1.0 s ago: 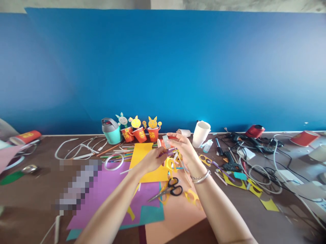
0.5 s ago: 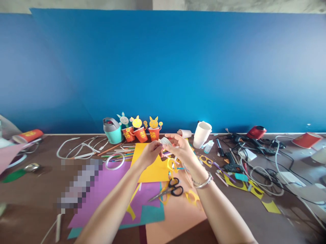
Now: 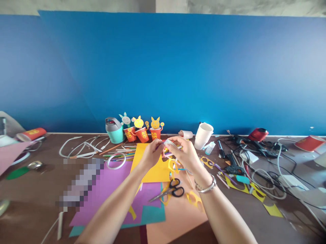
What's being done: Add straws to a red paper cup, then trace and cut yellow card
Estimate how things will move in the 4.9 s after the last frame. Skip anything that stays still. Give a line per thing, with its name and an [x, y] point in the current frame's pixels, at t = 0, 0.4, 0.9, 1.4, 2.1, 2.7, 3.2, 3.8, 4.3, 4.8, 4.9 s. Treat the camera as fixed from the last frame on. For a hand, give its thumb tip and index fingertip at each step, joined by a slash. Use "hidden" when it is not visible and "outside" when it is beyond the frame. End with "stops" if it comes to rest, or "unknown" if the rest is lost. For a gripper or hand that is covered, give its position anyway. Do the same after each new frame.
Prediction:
small roll of tape: [169, 144] [170, 145] [172, 145] [174, 145] [171, 147] [173, 150] [182, 145] [181, 145] [179, 148] [170, 153] [169, 151]
left hand: [164, 145]/[164, 149] [161, 145]/[162, 149] [162, 142]/[162, 148] [164, 143]/[164, 146] [167, 142]/[166, 147] [162, 150]/[165, 146] [158, 137]/[159, 145] [164, 142]/[165, 142] [156, 141]/[157, 141] [162, 150]/[168, 143] [161, 150]/[167, 142]
right hand: [167, 144]/[166, 142] [168, 143]/[166, 143] [169, 144]/[166, 142] [170, 145]/[168, 145] [168, 142]/[167, 141] [167, 143]/[165, 148] [178, 137]/[176, 141] [177, 137]/[177, 142] [175, 140]/[178, 147] [165, 145]/[166, 150] [164, 148]/[162, 147]

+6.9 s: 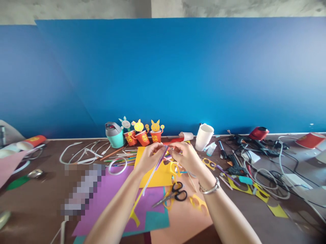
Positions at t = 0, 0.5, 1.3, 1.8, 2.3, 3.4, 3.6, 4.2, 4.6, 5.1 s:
bundle of purple and white straws: [158, 164] [159, 166] [152, 168] [160, 158] [159, 157] [159, 157] [158, 151] [161, 166] [163, 166] [168, 166]
small roll of tape: [168, 156] [167, 155] [165, 160] [162, 167] [162, 165] [162, 169] [153, 174] stops
black-handled scissors: [173, 195] [173, 195] [172, 195] [175, 195] [181, 168] [176, 167] [170, 173] [160, 191] stops
left hand: [167, 147]/[167, 150] [167, 147]/[165, 151] [165, 153]/[163, 156] [164, 161]/[166, 161] [163, 159]/[165, 160] [165, 160]/[167, 159] [165, 152]/[165, 151] [162, 146]/[159, 144] [162, 145]/[158, 142] [170, 151]/[167, 148]
right hand: [170, 150]/[166, 148] [170, 152]/[167, 146] [179, 187]/[174, 186] [184, 195]/[176, 196] [192, 171]/[185, 171] [183, 168]/[176, 168] [176, 177]/[173, 172] [166, 197]/[159, 186] [167, 157]/[163, 163] [167, 156]/[170, 167]

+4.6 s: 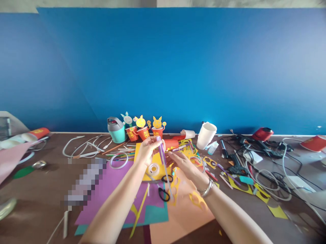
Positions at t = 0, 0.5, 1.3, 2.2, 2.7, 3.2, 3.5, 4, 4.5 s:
bundle of purple and white straws: [164, 163] [169, 163] [170, 164] [174, 160] [174, 161] [168, 171] [171, 171] [180, 155] [201, 137]
left hand: [163, 142]/[160, 138] [171, 148]/[169, 145] [174, 150]/[172, 146] [172, 150]/[171, 148] [173, 147]/[170, 146] [175, 154]/[172, 156] [177, 154]/[173, 158] [167, 149]/[164, 150] [166, 142]/[166, 139]
right hand: [168, 154]/[164, 160] [168, 153]/[171, 163] [170, 155]/[175, 161] [170, 154]/[174, 157] [170, 155]/[173, 158] [173, 163]/[179, 170] [170, 161]/[176, 167] [185, 141]/[186, 146] [213, 131]/[210, 133]

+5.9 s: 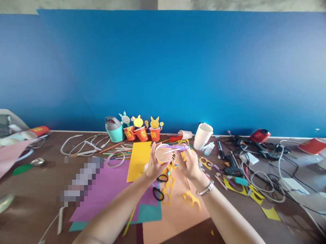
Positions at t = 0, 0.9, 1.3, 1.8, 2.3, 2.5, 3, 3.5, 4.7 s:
bundle of purple and white straws: [174, 148] [174, 151] [170, 156] [168, 158] [168, 159] [167, 162] [173, 150] [176, 151] [177, 155]
right hand: [176, 152]/[173, 152] [177, 155]/[172, 152] [173, 160]/[166, 155] [172, 162]/[165, 157] [172, 163]/[165, 158] [170, 165]/[163, 162] [166, 154]/[164, 156] [165, 154]/[162, 154] [169, 157]/[164, 157]

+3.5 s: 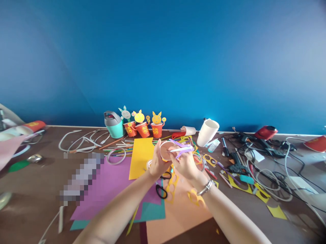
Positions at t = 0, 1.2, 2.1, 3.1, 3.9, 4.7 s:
bundle of purple and white straws: [180, 148] [181, 153] [176, 145] [184, 136] [178, 137] [182, 148]
red paper cup: [167, 151] [168, 152] [169, 149] [175, 148] [172, 147] [174, 151]
left hand: [173, 156]/[158, 142] [173, 156]/[160, 143] [176, 155]/[160, 138] [178, 159]/[169, 134] [179, 157]/[170, 136] [175, 159]/[178, 142]
right hand: [169, 152]/[166, 152] [173, 154]/[167, 155] [182, 150]/[174, 141] [183, 130]/[182, 128] [174, 137]/[173, 137] [183, 149]/[180, 151]

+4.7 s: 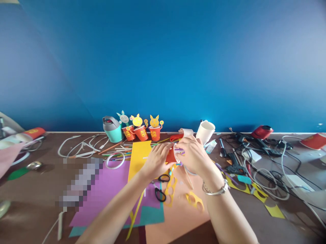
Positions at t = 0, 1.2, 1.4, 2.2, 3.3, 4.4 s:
bundle of purple and white straws: [178, 150] [174, 141] [174, 143] [177, 153] [183, 160] [171, 140]
red paper cup: [171, 153] [165, 147] [165, 147] [169, 154] [177, 159] [163, 145]
left hand: [173, 162]/[175, 144] [170, 154]/[163, 137] [171, 156]/[164, 138] [176, 165]/[169, 146] [177, 167]/[180, 151] [173, 153]/[162, 139]
right hand: [180, 151]/[177, 154] [173, 142]/[173, 134] [171, 144]/[169, 143] [178, 154]/[181, 159] [172, 143]/[175, 148] [172, 144]/[172, 142]

